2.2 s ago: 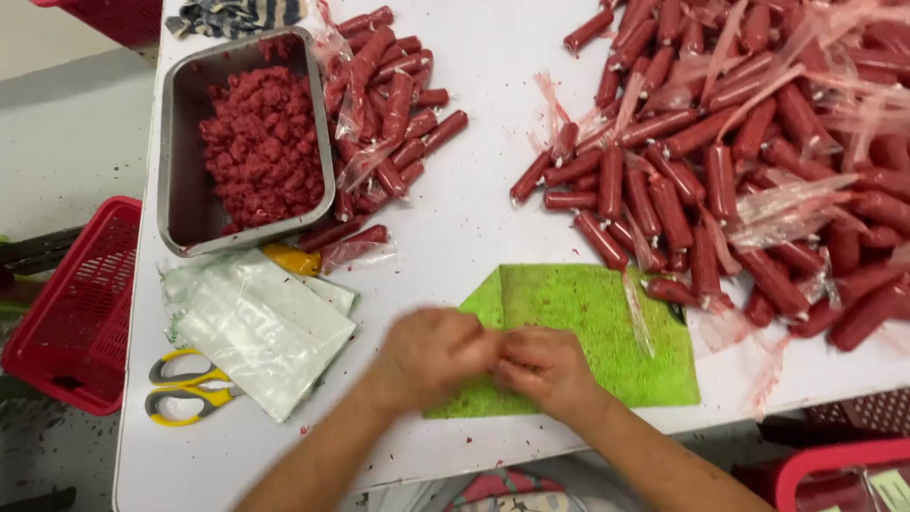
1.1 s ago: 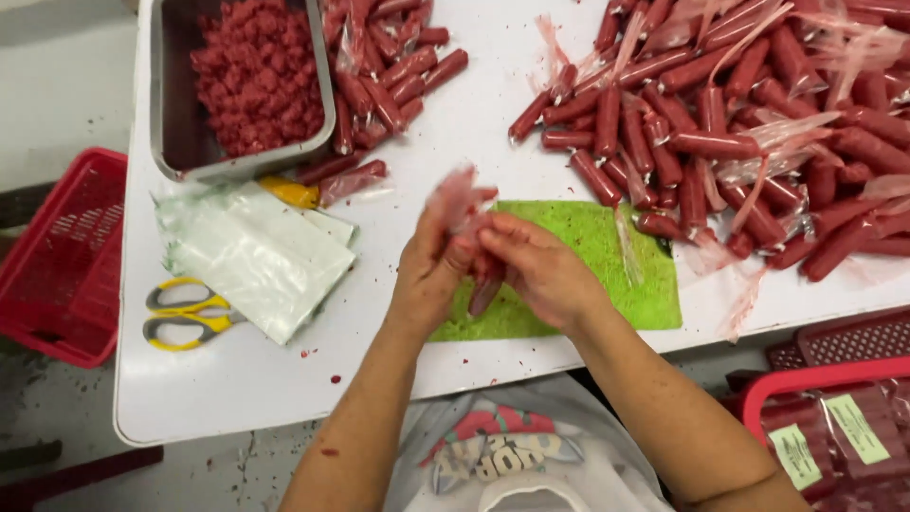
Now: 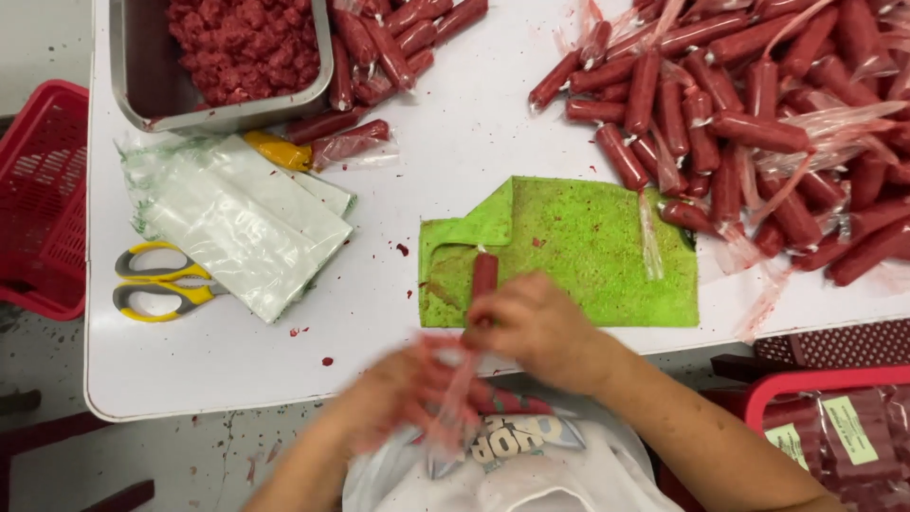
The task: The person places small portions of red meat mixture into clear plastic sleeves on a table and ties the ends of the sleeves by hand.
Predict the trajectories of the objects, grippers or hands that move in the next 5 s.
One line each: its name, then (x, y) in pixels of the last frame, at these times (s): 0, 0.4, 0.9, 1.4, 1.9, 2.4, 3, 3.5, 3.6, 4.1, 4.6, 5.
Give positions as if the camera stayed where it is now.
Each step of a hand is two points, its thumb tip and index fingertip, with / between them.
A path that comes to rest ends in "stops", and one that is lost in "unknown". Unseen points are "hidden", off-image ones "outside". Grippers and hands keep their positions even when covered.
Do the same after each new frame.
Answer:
red sausage in clear sleeve: (483, 284) (475, 320) (464, 365) (484, 258) (506, 291) (575, 186) (655, 63) stops
red sausage in clear sleeve: (461, 18) (461, 18) (461, 18) (461, 18) (461, 18) (461, 18) outside (477, 291) (497, 283) (435, 270) (376, 259) hidden
left hand: (433, 338)/(475, 352) (477, 413)/(478, 419) (490, 329)/(499, 314) (503, 303)/(497, 328) (521, 292)/(499, 287) (531, 262)/(548, 264) outside/(469, 2) (494, 299)/(482, 253) (500, 297)/(497, 286) (490, 325)/(484, 238) (391, 276)/(391, 230) (280, 276)/(282, 269)
right hand: (469, 341)/(468, 335) (500, 407)/(493, 409) (503, 325)/(516, 332) (529, 309)/(525, 308) (519, 303)/(512, 290) (515, 272)/(497, 253) (556, 254)/(528, 225) (526, 191)/(507, 217) (544, 231)/(580, 149) (480, 297)/(470, 305) (384, 267)/(377, 245) (245, 18)/outside

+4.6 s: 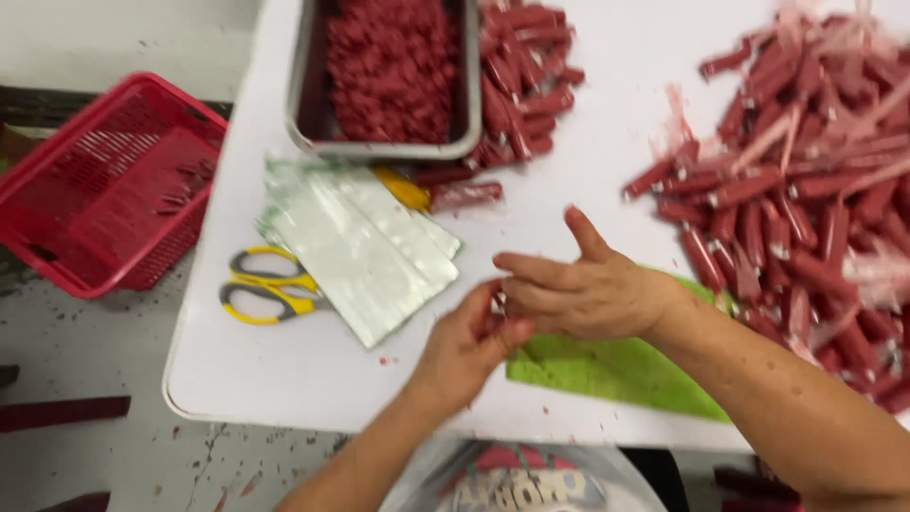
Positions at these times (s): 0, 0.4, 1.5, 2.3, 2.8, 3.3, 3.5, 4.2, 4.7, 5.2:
red sausage in clear sleeve: (498, 306) hidden hidden (593, 339) (639, 280) (682, 224) (696, 222) stops
red sausage in clear sleeve: (466, 195) (466, 195) (466, 195) (466, 195) (466, 195) (493, 188) (612, 199) (578, 380) (586, 357) (594, 331)
left hand: (527, 325)/(516, 283) (425, 305)/(425, 299) (586, 477)/(593, 458) (628, 376)/(596, 351) (666, 341)/(679, 341) (504, 194)/(508, 186) (644, 174)/(648, 177) (561, 457)/(570, 450) (576, 488)/(589, 490) (597, 368)/(594, 372)
right hand: (523, 316)/(514, 295) (433, 84)/(348, 44) (646, 477)/(631, 498) (615, 367)/(602, 366) (617, 341)/(621, 324) (722, 231)/(704, 191) (628, 208)/(589, 175) (574, 448)/(566, 433) (664, 498)/outside (643, 364)/(628, 376)

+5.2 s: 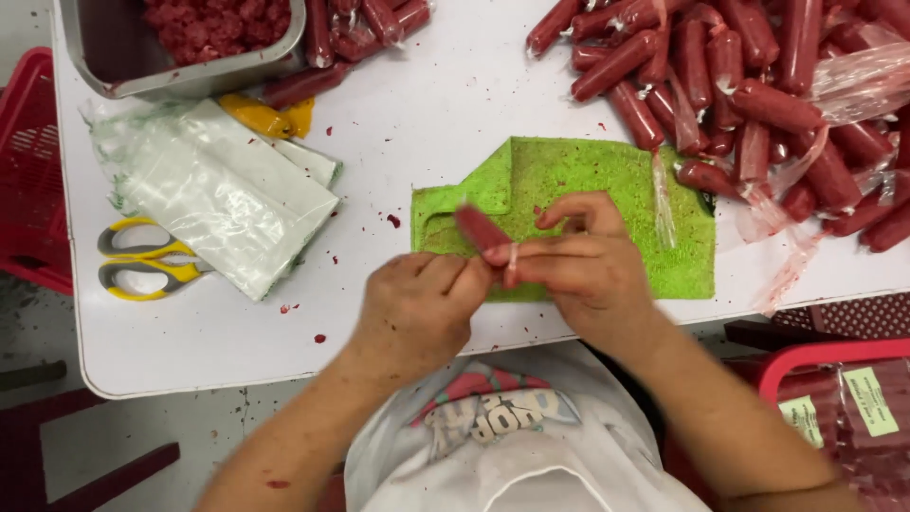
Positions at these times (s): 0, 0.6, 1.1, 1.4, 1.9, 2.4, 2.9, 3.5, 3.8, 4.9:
red sausage in clear sleeve: (483, 235) (516, 243) (576, 205) (692, 32) stops
red sausage in clear sleeve: outside outside outside outside (461, 273) (438, 309) (331, 360) (164, 304) (146, 273) (431, 289)
left hand: (478, 278)/(482, 281) (516, 277)/(481, 240) (482, 100)/(496, 96) outside (436, 299)/(426, 246) (471, 300)/(463, 302) (374, 349)/(368, 273) (231, 273)/(242, 197) (278, 241)/(265, 223) (444, 267)/(468, 259)
right hand: (515, 266)/(504, 282) (500, 254)/(516, 234) (563, 165)/(541, 165) (607, 176)/(600, 128) (535, 142)/(507, 168) (492, 298)/(455, 266) (411, 258)/(408, 271) (310, 129)/(278, 120) (224, 37)/outside (574, 228)/(572, 236)

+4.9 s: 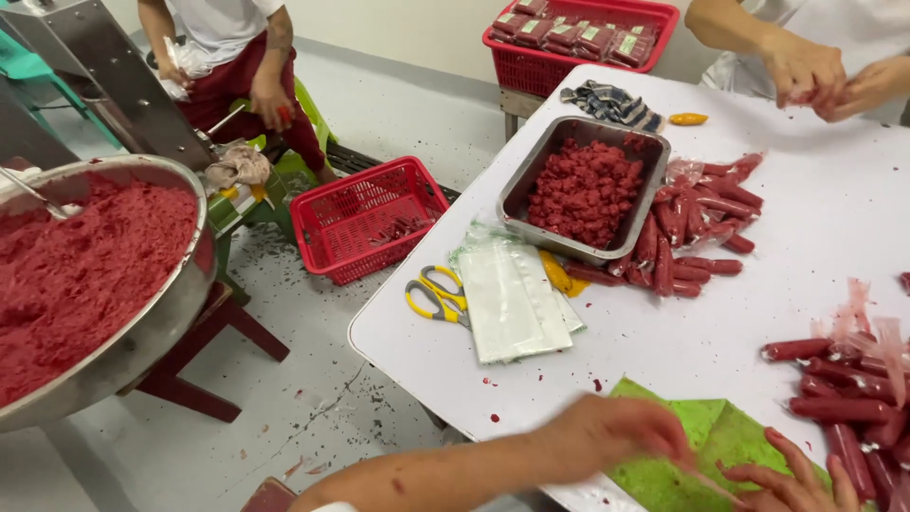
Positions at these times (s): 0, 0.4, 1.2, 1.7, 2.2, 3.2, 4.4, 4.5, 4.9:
red sausage in clear sleeve: (636, 451) (679, 496) (707, 473) (717, 468) (735, 472) outside stops
red sausage in clear sleeve: (712, 265) (712, 265) (712, 265) (712, 265) (712, 265) (646, 447) (573, 402) hidden hidden
left hand: (655, 437)/(667, 446) outside (696, 466)/(692, 453) (694, 490)/(676, 431) (734, 353)/(739, 364) (676, 471)/(673, 416) (611, 383)/(612, 351) (567, 352)/(577, 340) (561, 294)/(569, 288)
right hand: (734, 506)/(728, 511) outside (715, 482)/(700, 483) (683, 450)/(703, 445) (745, 435)/(735, 427) (773, 414)/(741, 404) (624, 350)/(621, 350) (601, 294)/(613, 305) (580, 262)/(550, 238)

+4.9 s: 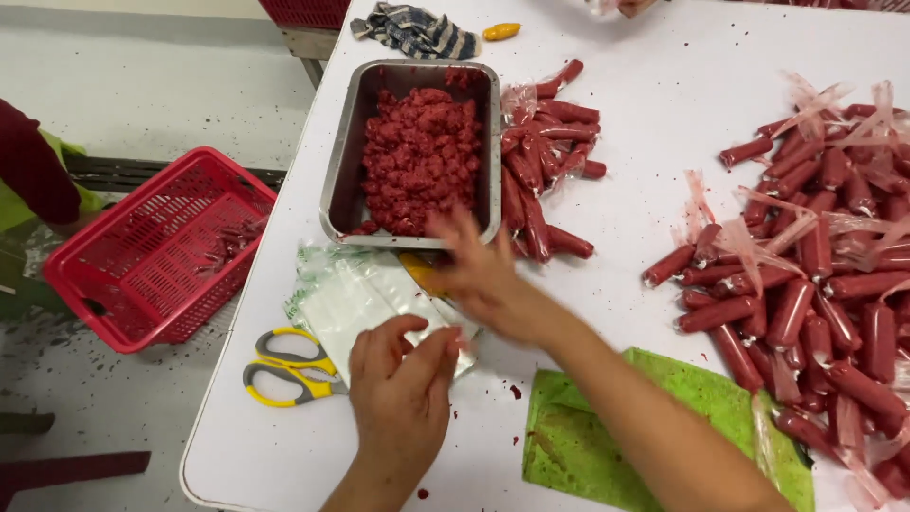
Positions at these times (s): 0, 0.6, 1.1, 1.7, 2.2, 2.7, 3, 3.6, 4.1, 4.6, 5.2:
red sausage in clear sleeve: hidden hidden outside (620, 445) (624, 421) (766, 338) (817, 344) stops
red sausage in clear sleeve: (535, 228) (535, 228) (535, 228) (535, 228) (535, 228) (535, 221) (566, 282) (583, 453) (576, 486) (484, 453) (479, 368)
left hand: (450, 344)/(458, 331) (506, 485)/(520, 428) outside (674, 509)/(641, 455) (666, 442)/(674, 435) (560, 231)/(544, 201) (571, 295)/(561, 256) (596, 461)/(600, 441) (580, 490)/(577, 464) (525, 451)/(523, 388) (471, 346)/(492, 339)
right hand: (457, 279)/(410, 261) (594, 466)/(579, 470) outside (654, 478)/(635, 483) (624, 430)/(646, 405) (790, 348)/(827, 312) (705, 414)/(689, 372) (643, 457)/(595, 412) (615, 452)/(601, 457) (544, 380)/(548, 375) (488, 355)/(463, 342)

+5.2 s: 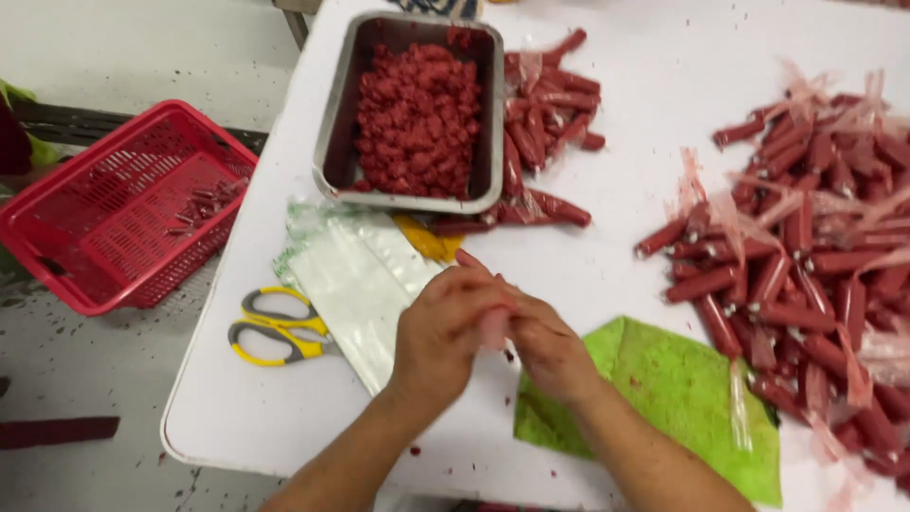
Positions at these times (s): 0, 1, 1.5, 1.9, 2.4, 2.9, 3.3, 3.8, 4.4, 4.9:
red sausage in clear sleeve: (492, 327) (653, 486) (693, 462) (692, 454) (692, 446) hidden hidden hidden hidden hidden
red sausage in clear sleeve: hidden hidden hidden hidden hidden hidden (595, 400) (660, 437) (694, 430) (649, 447)
red sausage in clear sleeve: hidden hidden hidden hidden hidden hidden (533, 397) (554, 374) stops
red sausage in clear sleeve: (560, 209) (560, 209) (560, 209) (560, 209) (560, 209) (561, 213) (573, 238) stops
left hand: (485, 305)/(507, 298) (612, 454)/(617, 463) (671, 494)/(640, 415) (634, 463)/(600, 405) (628, 366)/(623, 353) (553, 214)/(559, 198) (585, 410)/(570, 361) (654, 435)/(656, 413) (707, 448)/(697, 437) (675, 470)/(629, 467)
right hand: (499, 315)/(472, 303) (662, 477)/(664, 485) (649, 456)/(629, 465) (620, 419)/(627, 402) (633, 399)/(622, 395) (698, 382)/(702, 331) (696, 326)/(662, 331) (822, 345)/(777, 345) (852, 363)/(818, 332) (696, 449)/(685, 439)

